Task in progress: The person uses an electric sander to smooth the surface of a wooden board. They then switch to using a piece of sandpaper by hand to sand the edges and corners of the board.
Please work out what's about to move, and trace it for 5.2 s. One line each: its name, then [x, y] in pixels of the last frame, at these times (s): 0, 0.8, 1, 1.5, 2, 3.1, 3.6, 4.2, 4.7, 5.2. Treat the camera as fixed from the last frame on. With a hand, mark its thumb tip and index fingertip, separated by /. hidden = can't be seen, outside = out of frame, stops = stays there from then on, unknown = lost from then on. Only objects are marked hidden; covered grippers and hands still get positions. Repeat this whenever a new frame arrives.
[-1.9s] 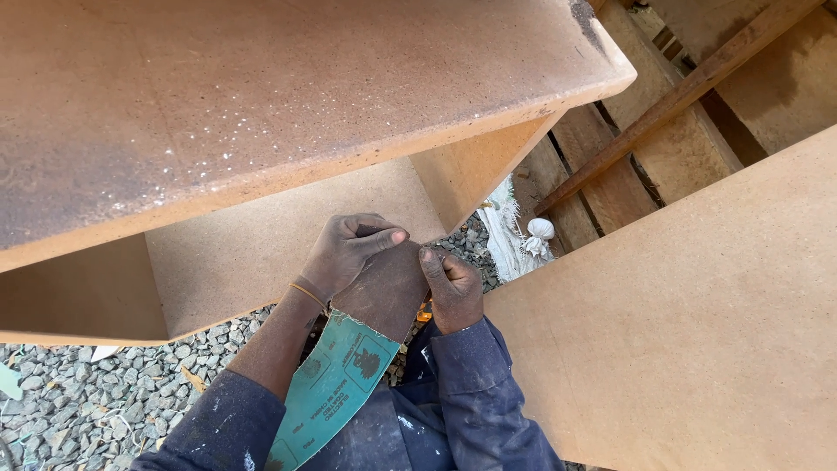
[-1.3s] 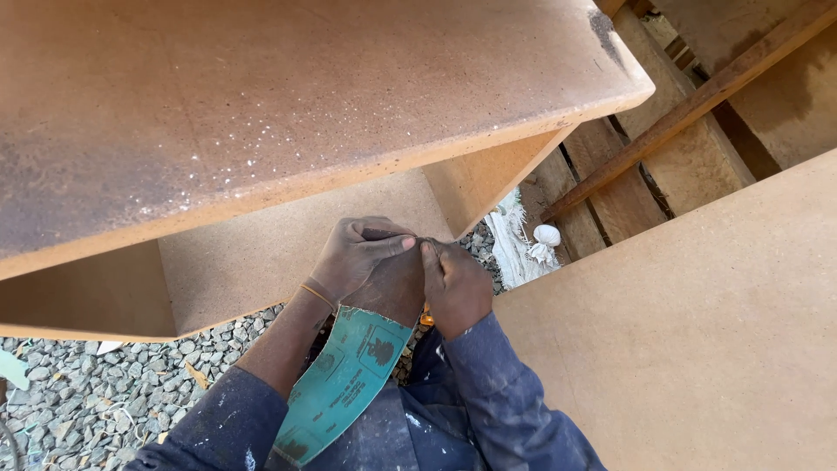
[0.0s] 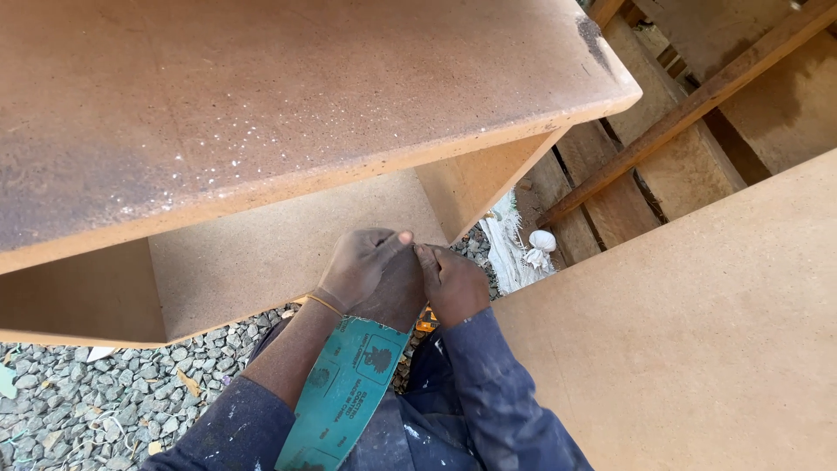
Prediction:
brown sandpaper strip with teal backing: [370, 334] [379, 324] [389, 329] [391, 407] [427, 424] [402, 414] [394, 306] hidden hidden hidden
left hand: [402, 226]/[399, 251] [387, 226]/[409, 234] [333, 228]/[414, 245] [432, 357]/[405, 346] [444, 362]/[408, 372] [415, 323]/[407, 333] [399, 309]/[401, 301] unknown
right hand: [414, 248]/[417, 247] [431, 254]/[445, 248] [431, 261]/[453, 246] [444, 340]/[441, 321] [432, 383]/[442, 381] [427, 349]/[414, 348] [461, 316]/[486, 285] unknown

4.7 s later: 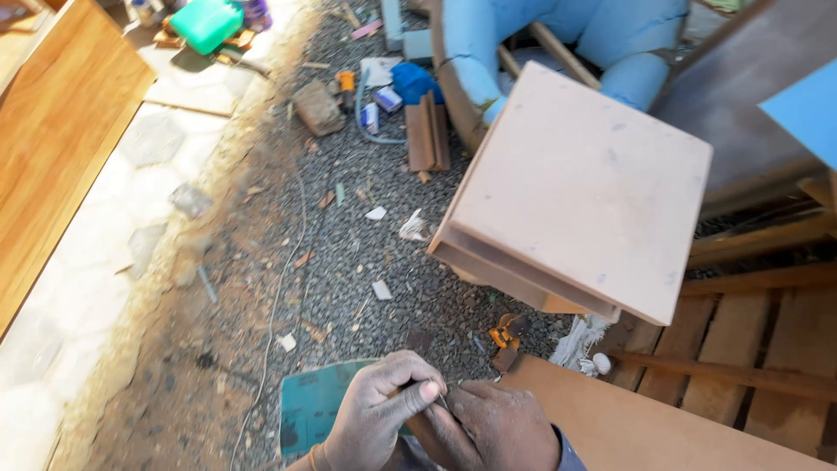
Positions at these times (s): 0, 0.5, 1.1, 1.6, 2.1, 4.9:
brown sandpaper strip with teal backing: [379, 412] outside [160, 467] outside outside outside
left hand: [438, 383]/[441, 393] [169, 410]/[197, 404] [139, 441]/[150, 423] outside/[232, 462] outside outside
right hand: [433, 405]/[453, 420] [203, 420]/[255, 431] [193, 413]/[187, 397] [262, 456]/[254, 445] [262, 456]/[253, 453] outside

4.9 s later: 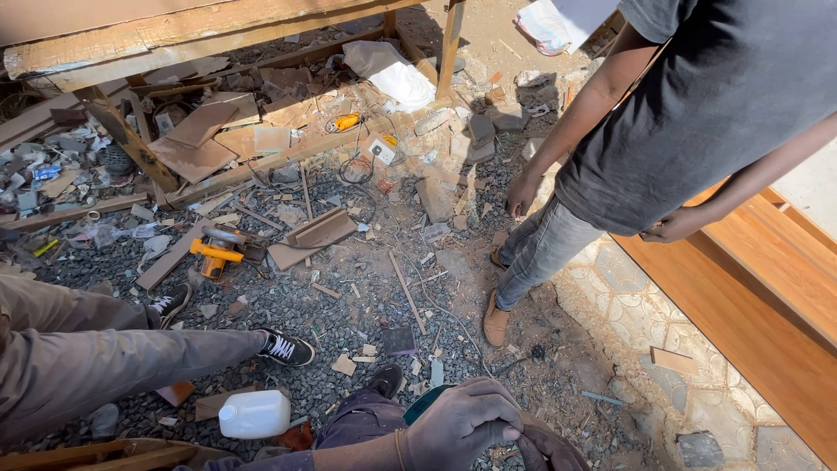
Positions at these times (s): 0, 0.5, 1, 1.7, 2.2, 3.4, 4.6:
brown sandpaper strip with teal backing: [432, 403] outside outside outside outside outside [552, 344]
left hand: [519, 427]/[521, 428] outside outside outside outside outside [582, 311]/[580, 315]
right hand: [525, 441]/[521, 424] outside outside outside outside outside [583, 324]/[576, 330]

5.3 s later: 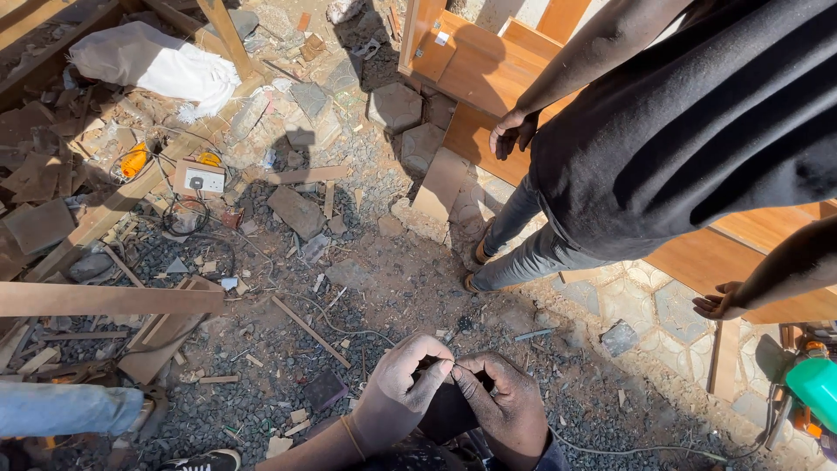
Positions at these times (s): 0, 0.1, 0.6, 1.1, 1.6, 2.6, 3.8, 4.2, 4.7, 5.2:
brown sandpaper strip with teal backing: [447, 408] [469, 372] [446, 205] [341, 18] outside outside outside outside outside outside
yellow and black try square: hidden hidden hidden hidden hidden [491, 67] [491, 67] [491, 67] [493, 75] [493, 37]
left hand: [447, 359]/[450, 365] [465, 324]/[469, 329] [425, 167]/[428, 171] outside outside outside outside outside outside outside
right hand: [459, 369]/[454, 370] [477, 335]/[472, 333] [446, 172]/[438, 175] outside/[345, 9] outside outside outside outside [487, 64]/[496, 76] [478, 22]/[480, 32]

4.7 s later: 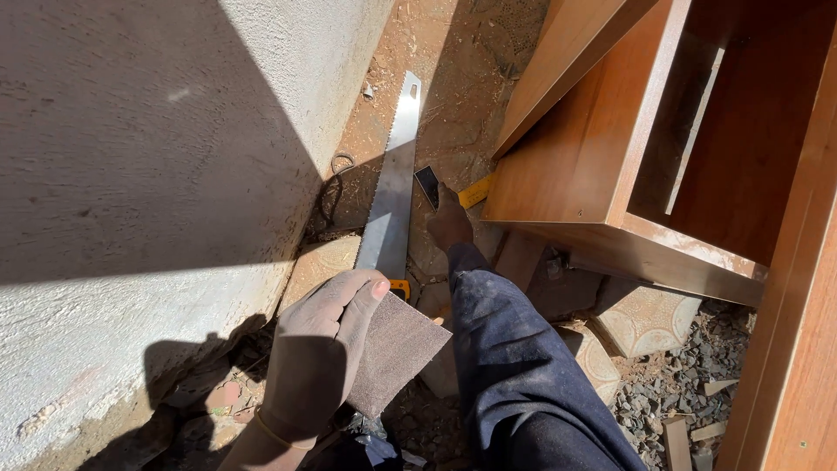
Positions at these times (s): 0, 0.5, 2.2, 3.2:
brown sandpaper strip with teal backing: [390, 347] [365, 323] hidden hidden
yellow and black try square: [458, 196] [419, 229] hidden hidden
left hand: [377, 289]/[387, 290] [355, 250]/[360, 256] unknown
right hand: [426, 217]/[442, 186] [382, 286]/[396, 267] unknown

